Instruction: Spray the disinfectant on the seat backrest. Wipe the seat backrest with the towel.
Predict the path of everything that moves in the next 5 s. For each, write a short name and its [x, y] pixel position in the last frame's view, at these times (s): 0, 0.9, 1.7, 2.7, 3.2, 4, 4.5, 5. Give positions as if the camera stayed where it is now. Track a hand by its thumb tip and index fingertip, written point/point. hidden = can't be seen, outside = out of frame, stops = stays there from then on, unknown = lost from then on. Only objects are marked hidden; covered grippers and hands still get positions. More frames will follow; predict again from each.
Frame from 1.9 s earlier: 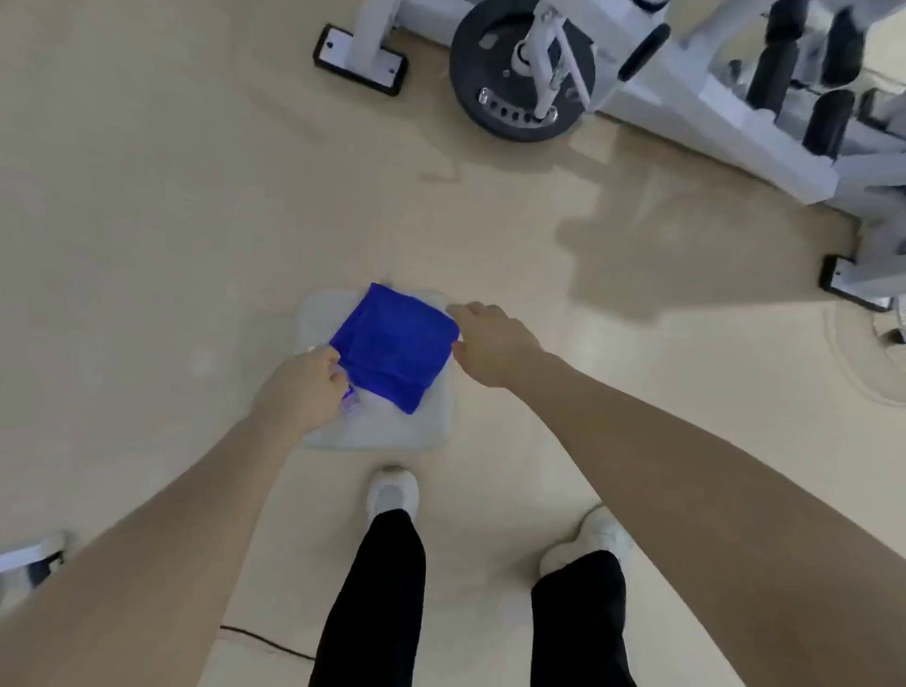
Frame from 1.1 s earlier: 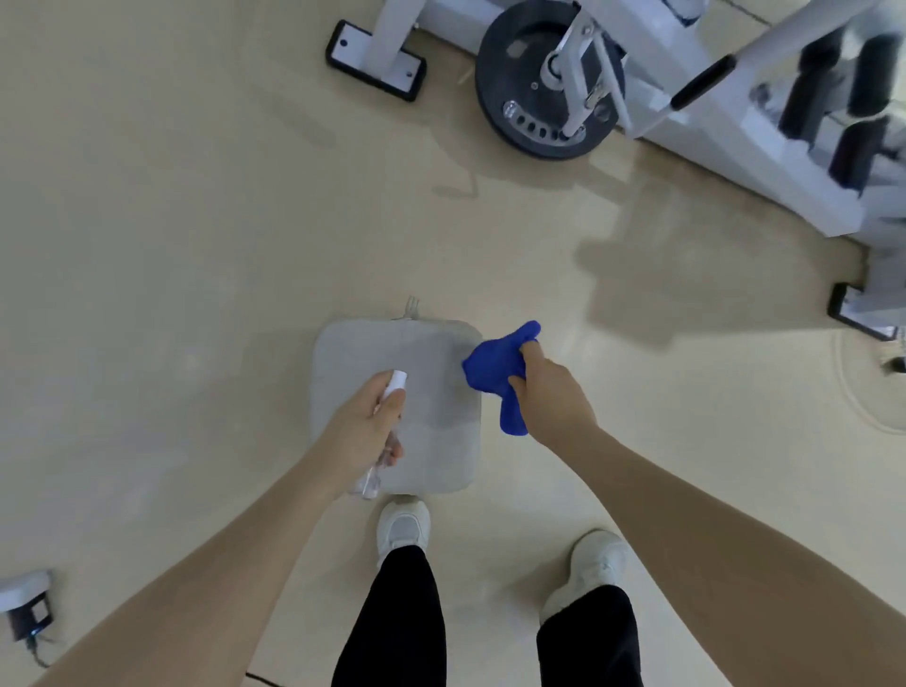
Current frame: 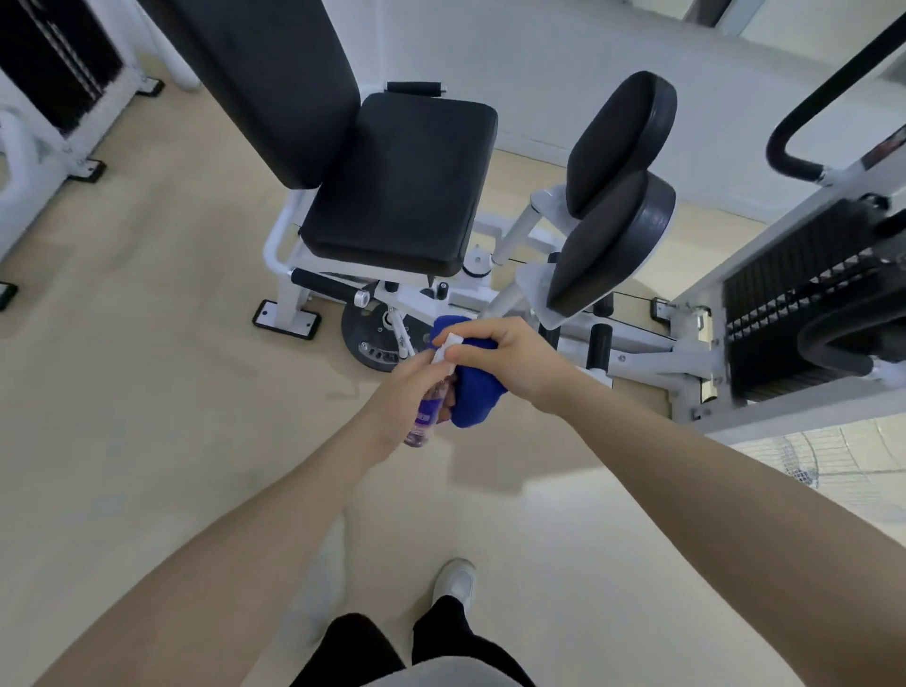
blue towel: [473, 382] [340, 157] [346, 39] outside [348, 3] outside outside outside
small spray bottle with white nozzle: [430, 399] [297, 203] [262, 6] outside outside [272, 26] outside outside
left hand: [457, 355]/[456, 381] [323, 142]/[316, 204] outside/[256, 27] outside outside outside/[280, 33] outside outside
right hand: [446, 348]/[436, 346] [340, 151]/[325, 144] [359, 43]/[368, 43] outside outside outside outside outside

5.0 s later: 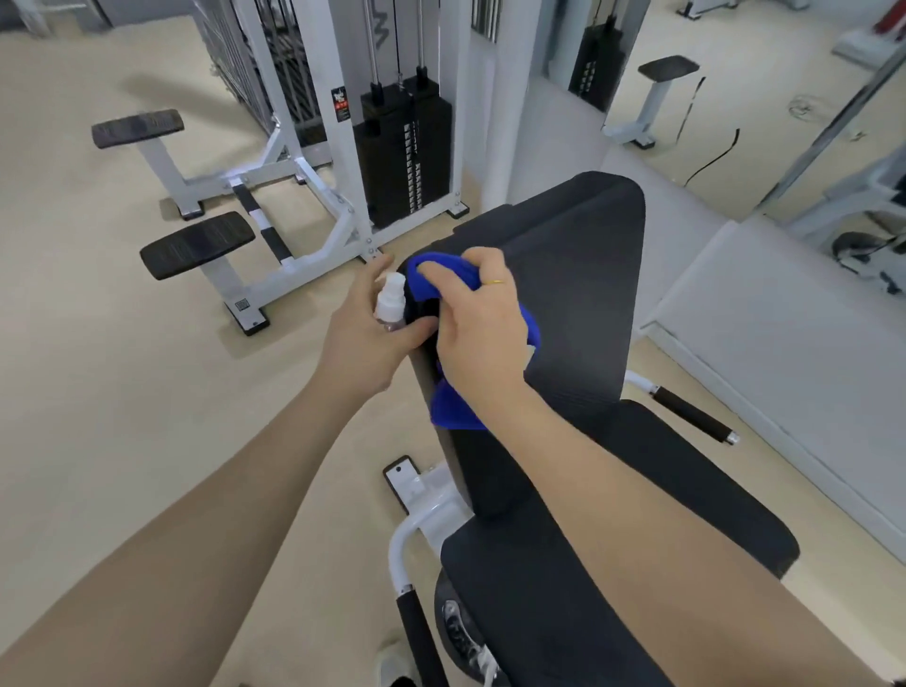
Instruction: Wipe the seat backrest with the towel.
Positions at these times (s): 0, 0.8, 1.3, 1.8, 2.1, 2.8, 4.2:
blue towel: [464, 333] [586, 249] [637, 215] [529, 273] [444, 352] [527, 292] [537, 356]
small spray bottle with white nozzle: [389, 309] [414, 330] [437, 350] [395, 343] [333, 358] [385, 369] [502, 416]
left hand: [442, 317]/[402, 254] [435, 317]/[408, 259] [437, 324]/[441, 280] [422, 333]/[394, 284] [358, 357]/[354, 323] [403, 367]/[391, 310] [529, 386]/[504, 431]
right hand: [442, 305]/[424, 272] [582, 220]/[544, 187] [638, 183]/[594, 161] [504, 217]/[469, 205] [389, 324]/[378, 306] [522, 264]/[519, 228] [566, 358]/[519, 322]

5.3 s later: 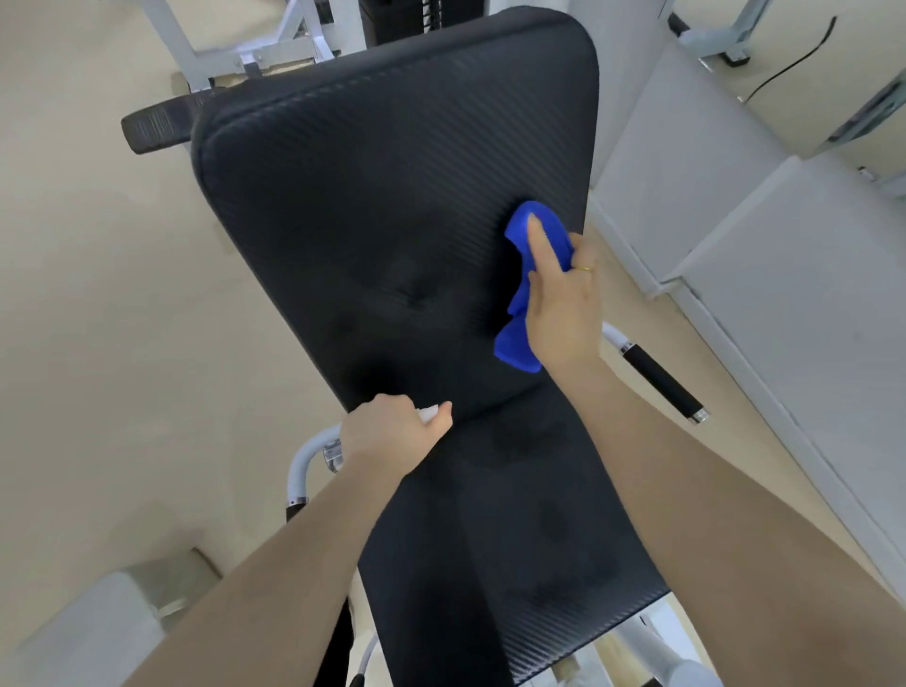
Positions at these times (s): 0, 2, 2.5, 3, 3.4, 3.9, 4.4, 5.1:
blue towel: [531, 283] hidden [400, 367] [439, 374] [536, 296] [631, 314] [526, 350] [547, 278]
small spray bottle with white nozzle: [382, 433] [276, 345] [320, 395] [376, 410] [422, 391] [521, 387] [436, 403] [388, 412]
left hand: [443, 398]/[405, 436] [298, 331]/[294, 337] [335, 384]/[333, 395] [390, 399]/[380, 426] [437, 383]/[411, 403] [534, 367]/[525, 410] [447, 382]/[446, 415] [407, 390]/[392, 435]

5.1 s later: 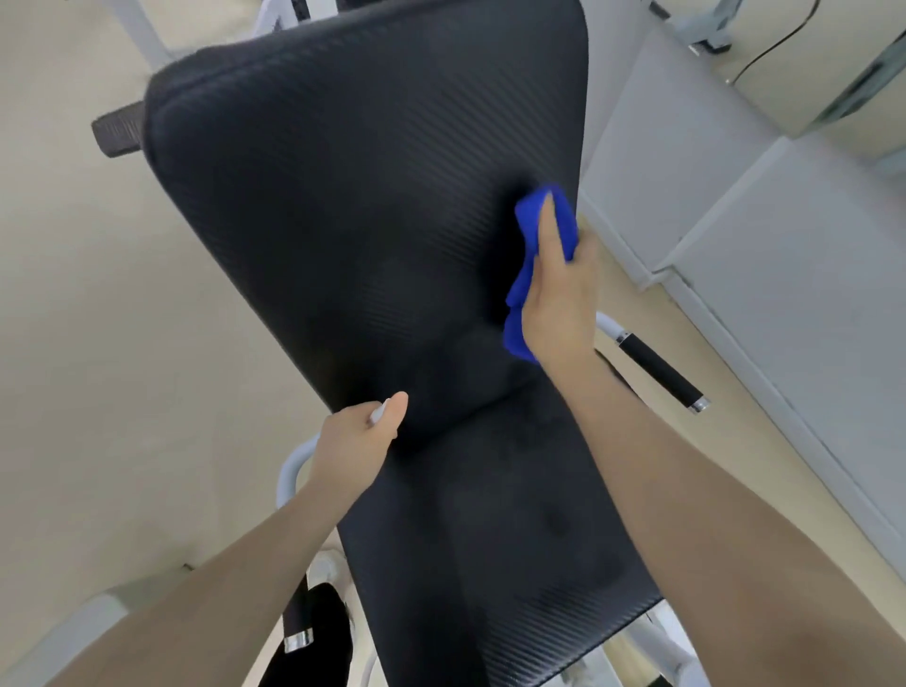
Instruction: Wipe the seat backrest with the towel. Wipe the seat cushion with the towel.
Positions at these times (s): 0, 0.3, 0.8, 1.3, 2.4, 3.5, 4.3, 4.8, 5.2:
blue towel: [538, 266] [457, 284] [477, 355] [496, 392] [474, 399] [363, 389] [450, 370] [484, 392] [510, 501]
small spray bottle with white nozzle: [377, 415] [368, 393] [366, 409] [359, 438] [320, 417] [302, 406] [295, 419] [314, 452] [379, 483]
left hand: [395, 390]/[381, 438] [391, 371]/[373, 419] [387, 392]/[365, 430] [377, 432]/[345, 453] [344, 400]/[327, 418] [312, 412]/[319, 406] [312, 423]/[321, 399] [331, 453]/[329, 460] [406, 472]/[382, 495]
right hand: [541, 257]/[544, 198] [457, 302]/[423, 229] [485, 350]/[487, 292] [517, 369]/[549, 340] [487, 383]/[525, 352] [369, 423]/[358, 359] [450, 383]/[482, 324] [497, 387]/[529, 341] [527, 476]/[524, 428]

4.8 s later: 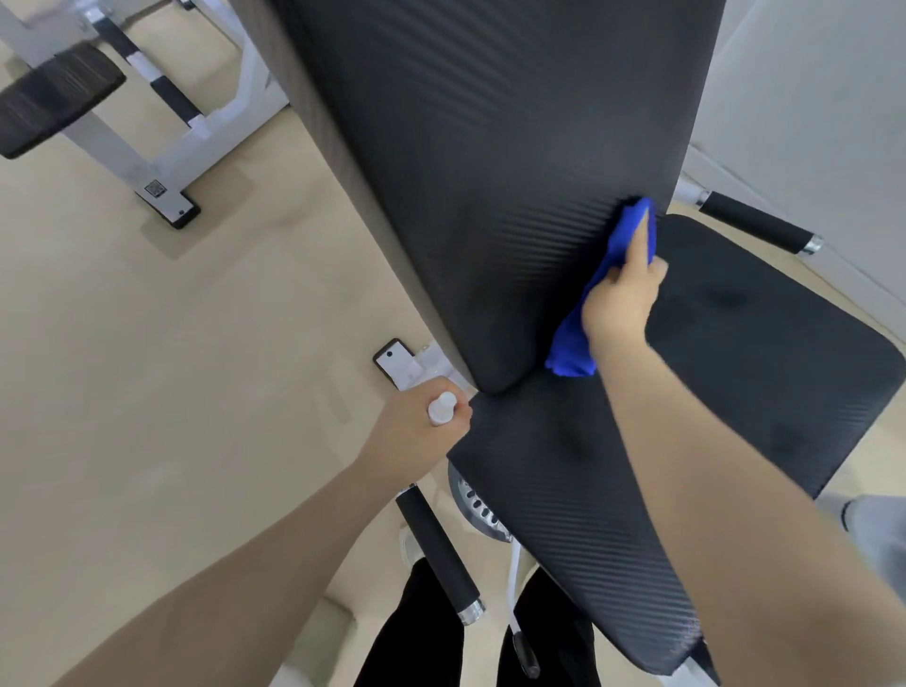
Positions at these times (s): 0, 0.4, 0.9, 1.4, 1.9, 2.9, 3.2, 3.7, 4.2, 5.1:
blue towel: [602, 290] [666, 402] [881, 385] [696, 429] [713, 412] [702, 334] [714, 258] [730, 247] [756, 280] [843, 370]
small spray bottle with white nozzle: [440, 411] [537, 420] [548, 414] [556, 410] [555, 411] [588, 360] [587, 358] [590, 358] [589, 356] [638, 366]
left hand: [459, 405]/[461, 414] [566, 398]/[544, 433] [660, 371]/[645, 409] [579, 424]/[530, 348] [576, 422]/[530, 349] [605, 368]/[585, 308] [600, 369]/[584, 303] [601, 369]/[585, 302] [602, 367]/[583, 302] [663, 347]/[637, 392]
right hand: [621, 278]/[647, 212] [679, 368]/[657, 318] [901, 353]/[877, 299] [645, 440]/[615, 395] [672, 436]/[648, 391] [667, 326]/[640, 287] [704, 246]/[687, 222] [722, 228]/[702, 221] [745, 263]/[719, 229] [820, 345]/[789, 318]

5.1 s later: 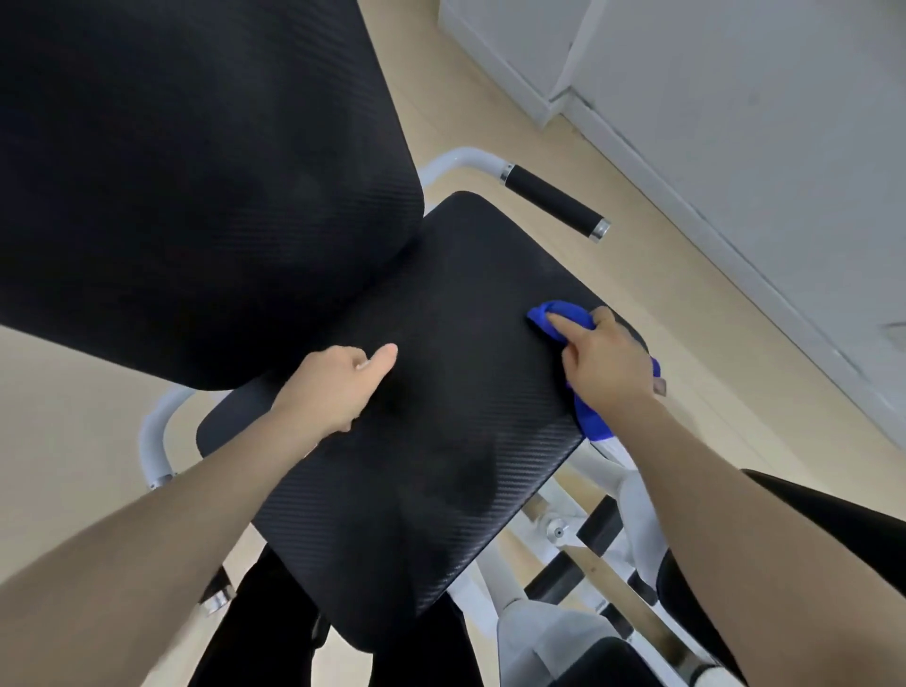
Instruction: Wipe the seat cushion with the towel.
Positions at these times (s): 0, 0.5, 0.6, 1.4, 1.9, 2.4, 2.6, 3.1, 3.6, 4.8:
blue towel: [592, 363] [572, 399] [570, 399] [555, 365] [523, 423] [522, 485] [451, 535] [460, 519] [460, 512] [409, 473]
small spray bottle with white nozzle: [361, 365] [320, 399] [312, 406] [249, 457] [288, 491] [295, 489] [292, 488] [289, 484] [279, 485] [274, 435]
left hand: [388, 344]/[360, 391] [351, 404]/[313, 448] [354, 402]/[316, 450] [275, 443]/[242, 471] [288, 510]/[297, 480] [287, 515]/[303, 477] [289, 512]/[299, 482] [288, 514]/[293, 491] [288, 513]/[284, 484] [276, 465]/[269, 400]
right hand: [572, 337]/[555, 308] [566, 365]/[542, 338] [566, 365]/[543, 340] [536, 350]/[510, 315] [503, 403]/[489, 372] [504, 466]/[499, 419] [425, 539]/[424, 494] [431, 531]/[427, 492] [439, 499]/[433, 456] [362, 470]/[361, 431]

